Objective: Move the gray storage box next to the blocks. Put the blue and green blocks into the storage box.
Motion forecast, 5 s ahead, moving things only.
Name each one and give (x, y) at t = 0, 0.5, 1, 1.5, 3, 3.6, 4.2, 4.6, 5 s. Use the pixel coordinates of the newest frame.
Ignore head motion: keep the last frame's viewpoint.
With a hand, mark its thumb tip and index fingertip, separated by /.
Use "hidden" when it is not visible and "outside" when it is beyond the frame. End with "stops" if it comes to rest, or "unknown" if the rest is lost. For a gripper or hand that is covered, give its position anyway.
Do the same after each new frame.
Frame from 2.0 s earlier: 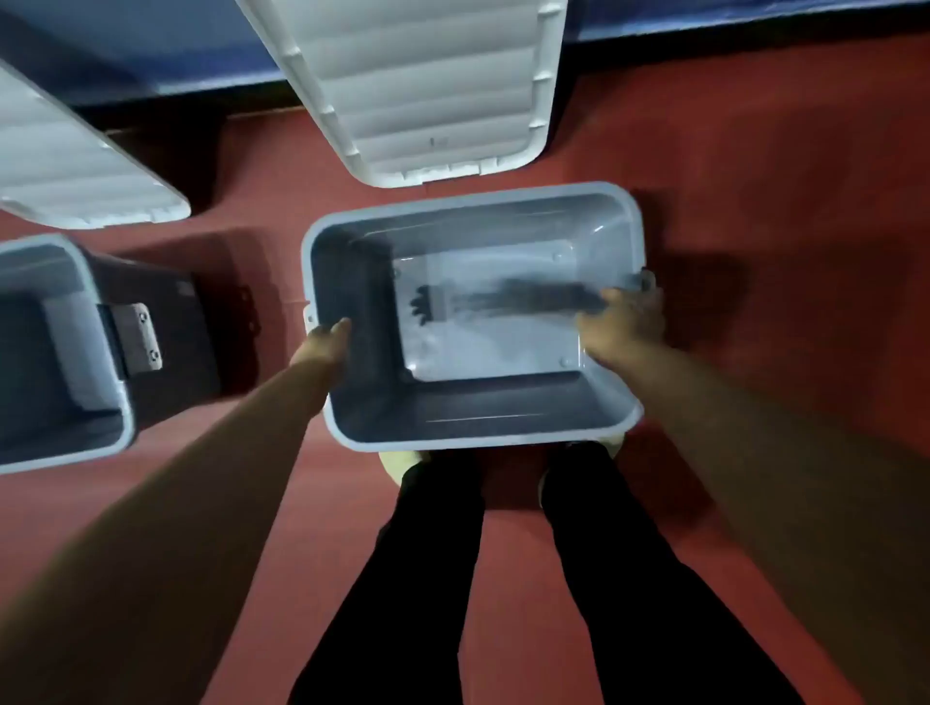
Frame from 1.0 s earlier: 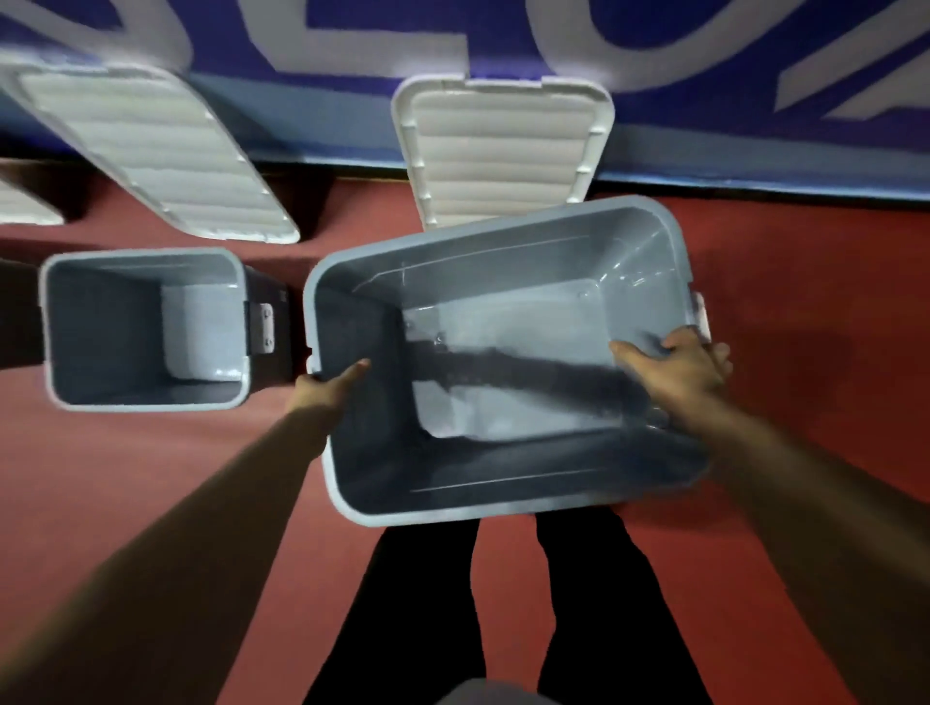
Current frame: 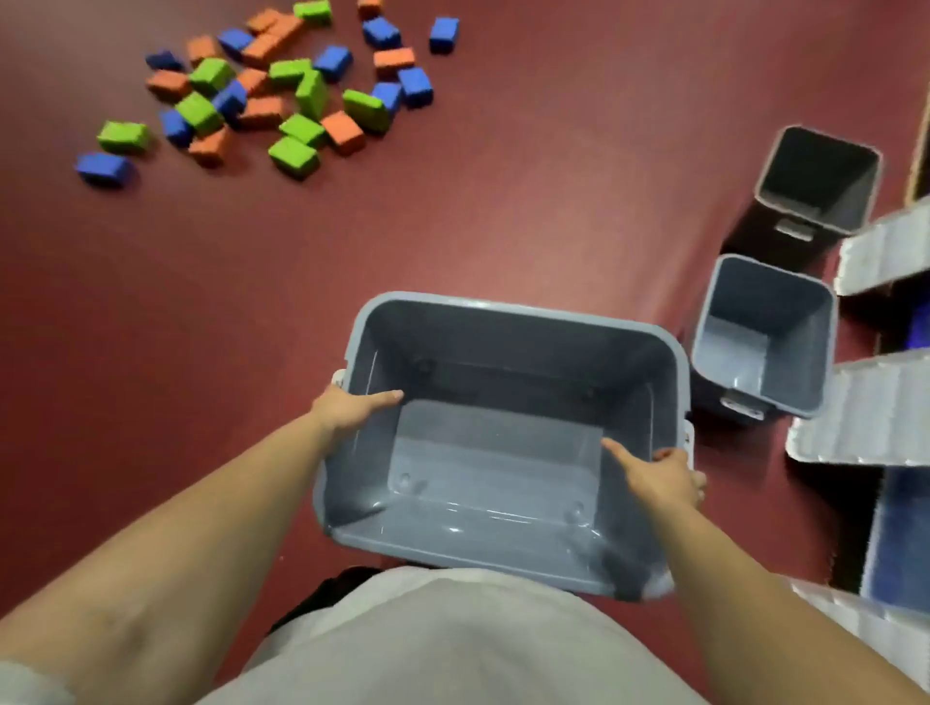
gray storage box: (506, 443) (136, 518) (33, 433) outside (15, 53) (136, 108) (202, 154) (302, 270) (302, 270)
left hand: (396, 394)/(355, 380) outside outside outside outside (100, 89)/(109, 100) (166, 143)/(174, 145) (133, 122)/(140, 126) (97, 153)/(123, 151)
right hand: (607, 439)/(658, 458) (211, 448)/(285, 420) (84, 352)/(136, 327) outside/(26, 201) (77, 50)/(101, 58) (169, 115)/(173, 120) (191, 160)/(204, 168) (123, 124)/(125, 123) (109, 137)/(110, 139)

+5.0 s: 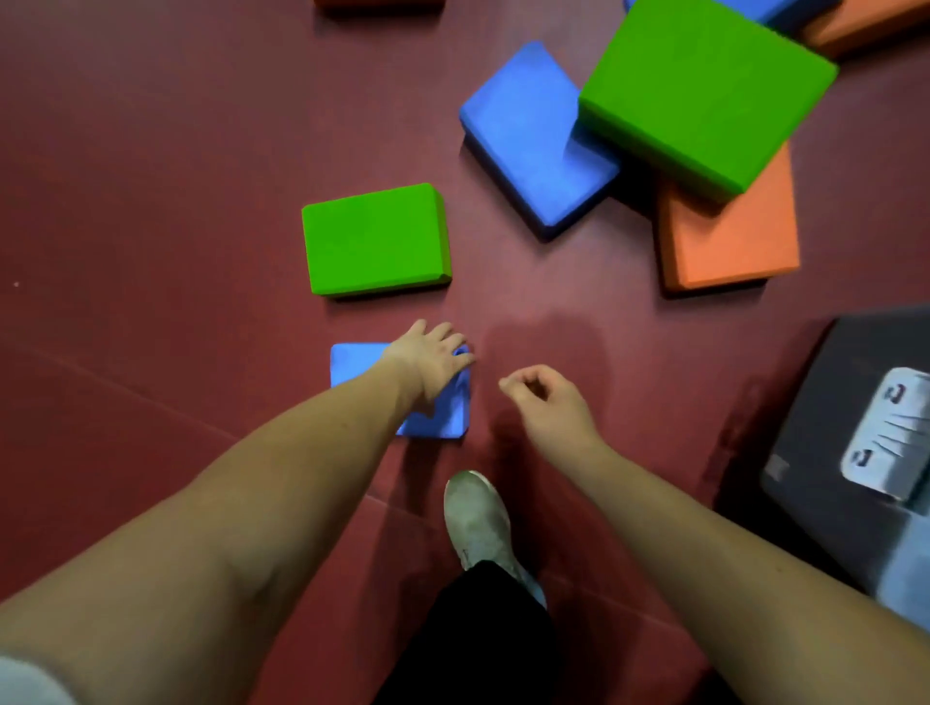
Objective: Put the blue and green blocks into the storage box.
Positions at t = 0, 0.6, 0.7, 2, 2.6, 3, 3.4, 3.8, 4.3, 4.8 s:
blue foam block: (400, 390) (370, 403) (394, 408) (342, 386) (582, 414) outside outside outside (917, 499) outside
green foam block: (376, 240) (376, 240) (376, 240) (418, 291) (810, 421) outside outside outside outside outside
left hand: (431, 411)/(470, 349) (425, 383)/(435, 344) (391, 403)/(395, 342) (347, 404)/(298, 415) (633, 436)/(525, 398) outside outside outside/(913, 491) outside/(888, 470) outside/(917, 473)
right hand: (505, 386)/(506, 393) (505, 358)/(494, 378) (487, 341)/(482, 357) (424, 321)/(460, 319) (855, 430)/(900, 420) unknown

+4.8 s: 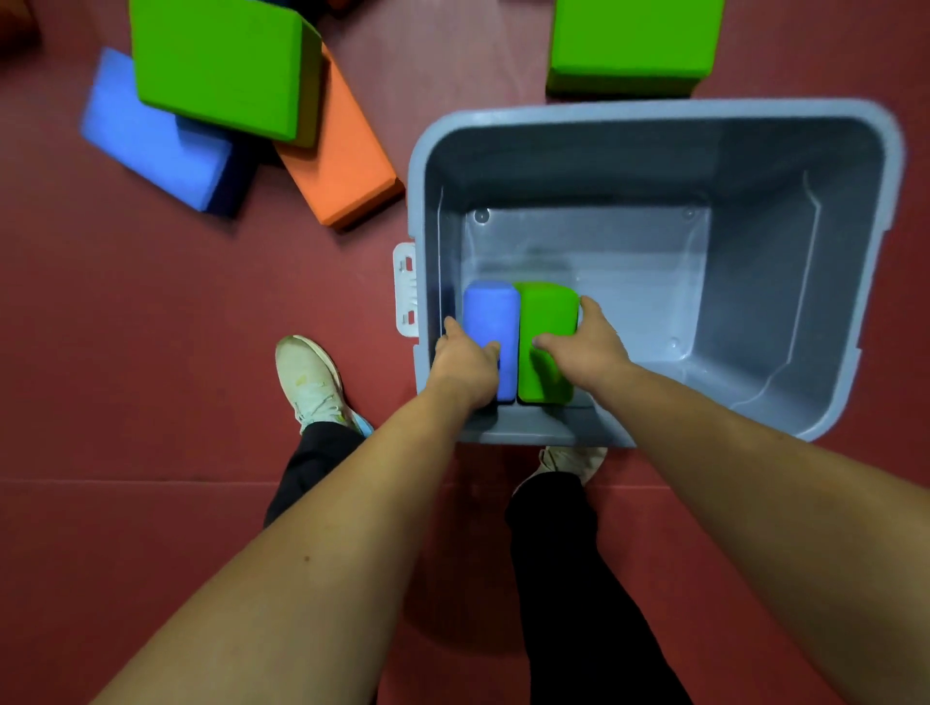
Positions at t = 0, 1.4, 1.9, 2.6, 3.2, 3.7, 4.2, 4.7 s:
blue foam block: (160, 138) (147, 125) (86, 131) (316, 206) (479, 222) (476, 206) (487, 219) (483, 225)
green foam block: (225, 65) (226, 59) (218, 84) (592, 183) (692, 208) (593, 190) (565, 213) (549, 225)
left hand: (492, 338)/(442, 314) (197, 158)/(223, 181) (65, 131)/(32, 158) (350, 176)/(202, 133) (522, 177)/(419, 168) (524, 172)/(436, 163) (521, 196)/(446, 174) (517, 201)/(446, 176)
right hand: (535, 338)/(572, 303) (244, 87)/(307, 128) (214, 97)/(302, 104) (582, 207)/(711, 94) (668, 215)/(753, 163) (558, 195)/(635, 161) (529, 215)/(592, 196) (525, 229)/(579, 203)

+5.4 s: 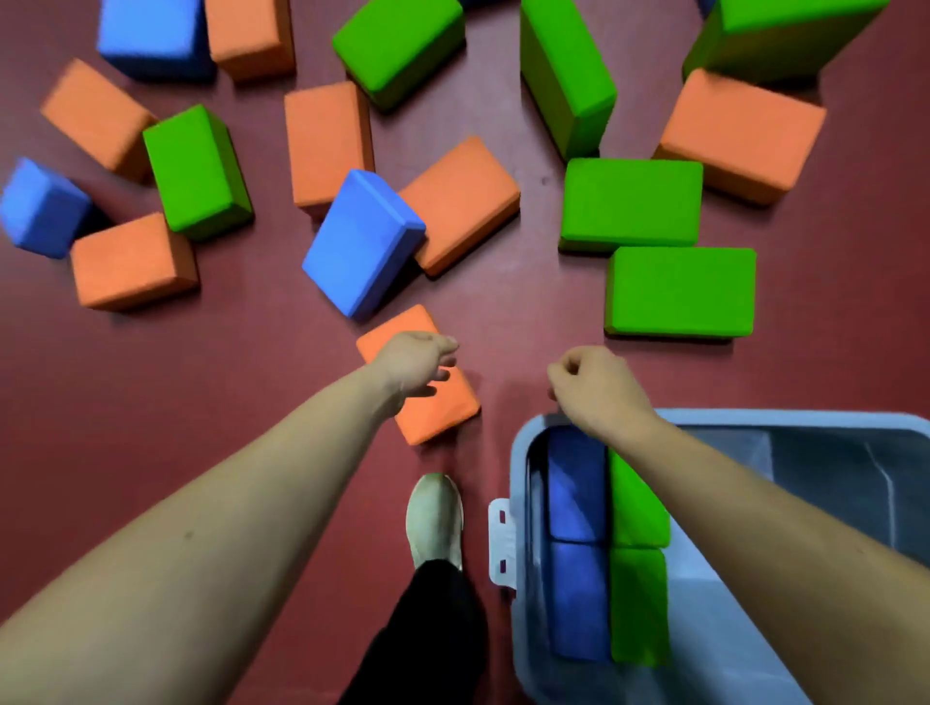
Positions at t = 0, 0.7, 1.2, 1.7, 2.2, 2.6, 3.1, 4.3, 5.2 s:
blue foam block: (363, 243) (373, 253) (473, 253) (545, 303) (562, 296) (543, 339) (834, 504) (718, 617) (713, 617)
green foam block: (680, 292) (680, 292) (680, 292) (680, 292) (660, 293) (708, 323) outside (756, 607) (765, 608)
left hand: (457, 343)/(460, 350) (367, 260)/(415, 221) (489, 267)/(472, 197) (577, 286)/(530, 264) (603, 297)/(554, 267) (572, 343)/(510, 306) (903, 504)/(736, 428) (738, 612)/(665, 574) (749, 496)/(728, 527)
right hand: (555, 370)/(559, 394) (460, 300)/(457, 307) (569, 310)/(574, 321) (641, 284)/(627, 311) (633, 288)/(638, 333) (771, 339)/(831, 346) outside (749, 601)/(756, 545) (830, 531)/(815, 483)

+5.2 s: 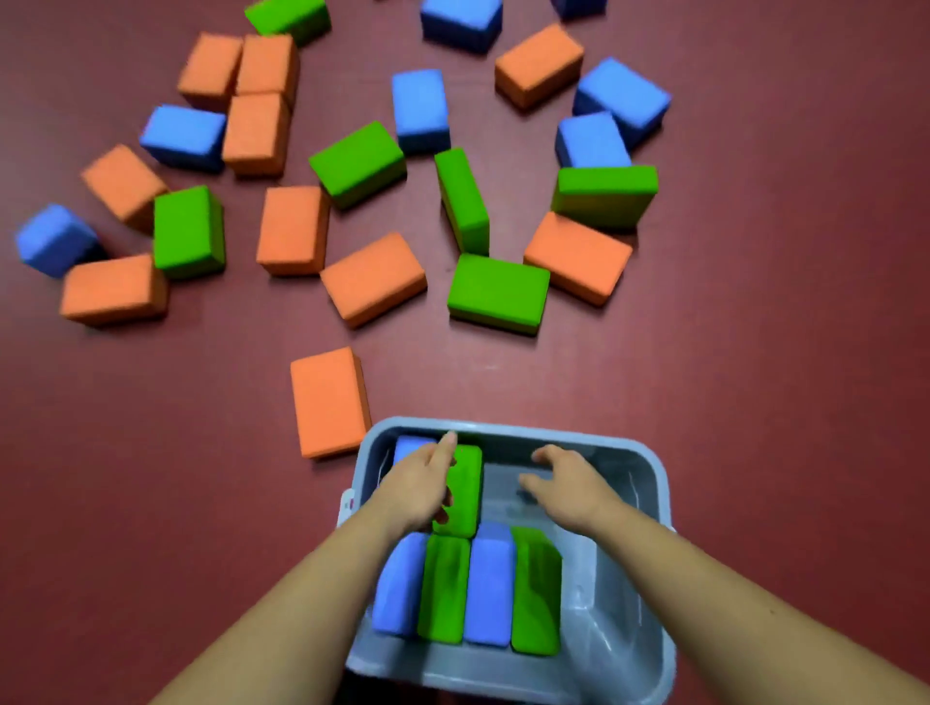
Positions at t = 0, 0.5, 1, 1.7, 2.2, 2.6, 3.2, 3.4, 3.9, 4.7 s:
green foam block: (498, 292) (498, 292) (498, 292) (498, 292) (496, 285) (501, 261) (497, 452) (531, 498) (490, 590) (611, 626)
blue foam block: (591, 142) (591, 142) (591, 142) (597, 140) (586, 124) (559, 135) (604, 367) (642, 418) (602, 509) (534, 508)
left hand: (453, 435)/(456, 469) (398, 255)/(442, 295) (538, 223)/(567, 241) (522, 277)/(538, 306) (515, 272)/(513, 304) (514, 252)/(485, 288) (508, 462)/(452, 460) (547, 508)/(487, 504) (533, 629)/(445, 586) (660, 690)/(569, 603)
right hand: (520, 477)/(533, 457) (542, 248)/(547, 262) (603, 140)/(603, 152) (604, 170)/(614, 177) (590, 143)/(608, 147) (581, 145)/(583, 134) (622, 364)/(618, 332) (658, 424)/(646, 375) (606, 475)/(616, 440) (509, 462)/(546, 463)

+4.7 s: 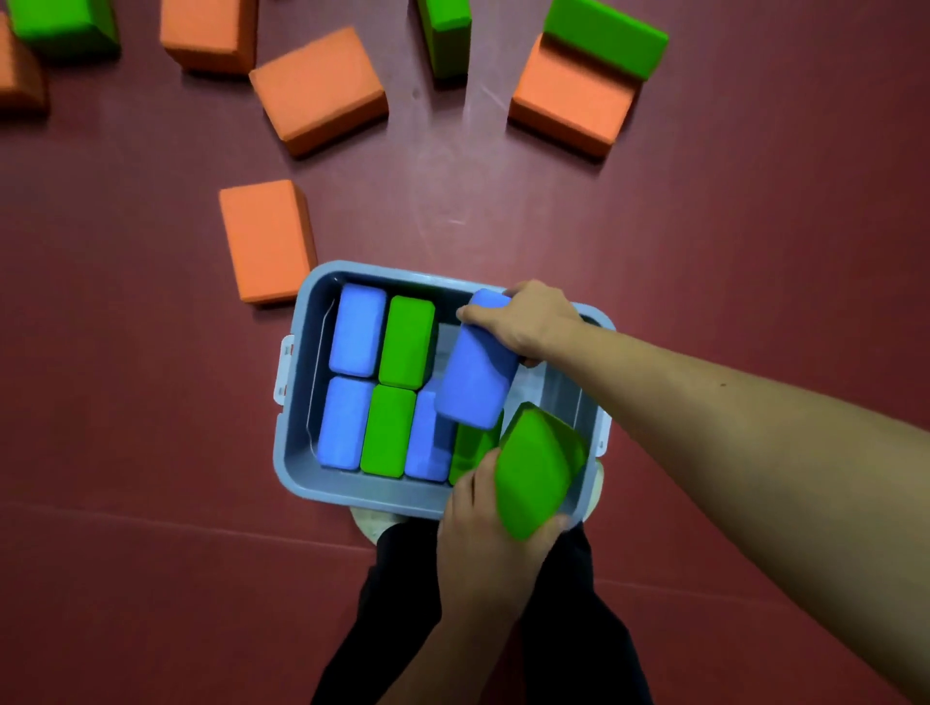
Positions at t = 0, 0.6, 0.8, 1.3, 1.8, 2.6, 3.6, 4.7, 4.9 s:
green foam block: (538, 468) (467, 434) (445, 428) (448, 339) (456, 347) (460, 337) stops
blue foam block: (478, 359) (559, 350) (576, 361) (523, 368) (498, 357) (502, 348) stops
green foam block: (446, 36) (446, 36) (446, 36) (446, 36) (446, 36) (446, 36) (432, 4) (445, 416) (485, 473)
green foam block: (606, 35) (606, 35) (606, 35) (606, 35) (606, 35) (606, 35) (624, 2) (625, 323) (627, 376)
left hand: (572, 520)/(501, 448) (478, 466)/(415, 406) (452, 452)/(396, 401) (479, 361)/(407, 325) (457, 374)/(436, 342) (468, 157)/(474, 163) outside (467, 405)/(412, 379) (522, 472)/(452, 440)
right hand: (458, 311)/(499, 318) (575, 309)/(596, 308) (580, 324)/(603, 308) (523, 330)/(562, 321) (494, 342)/(518, 336) (621, 161)/(617, 162) (654, 13)/(644, 34) (639, 332)/(664, 315) (625, 393)/(669, 361)

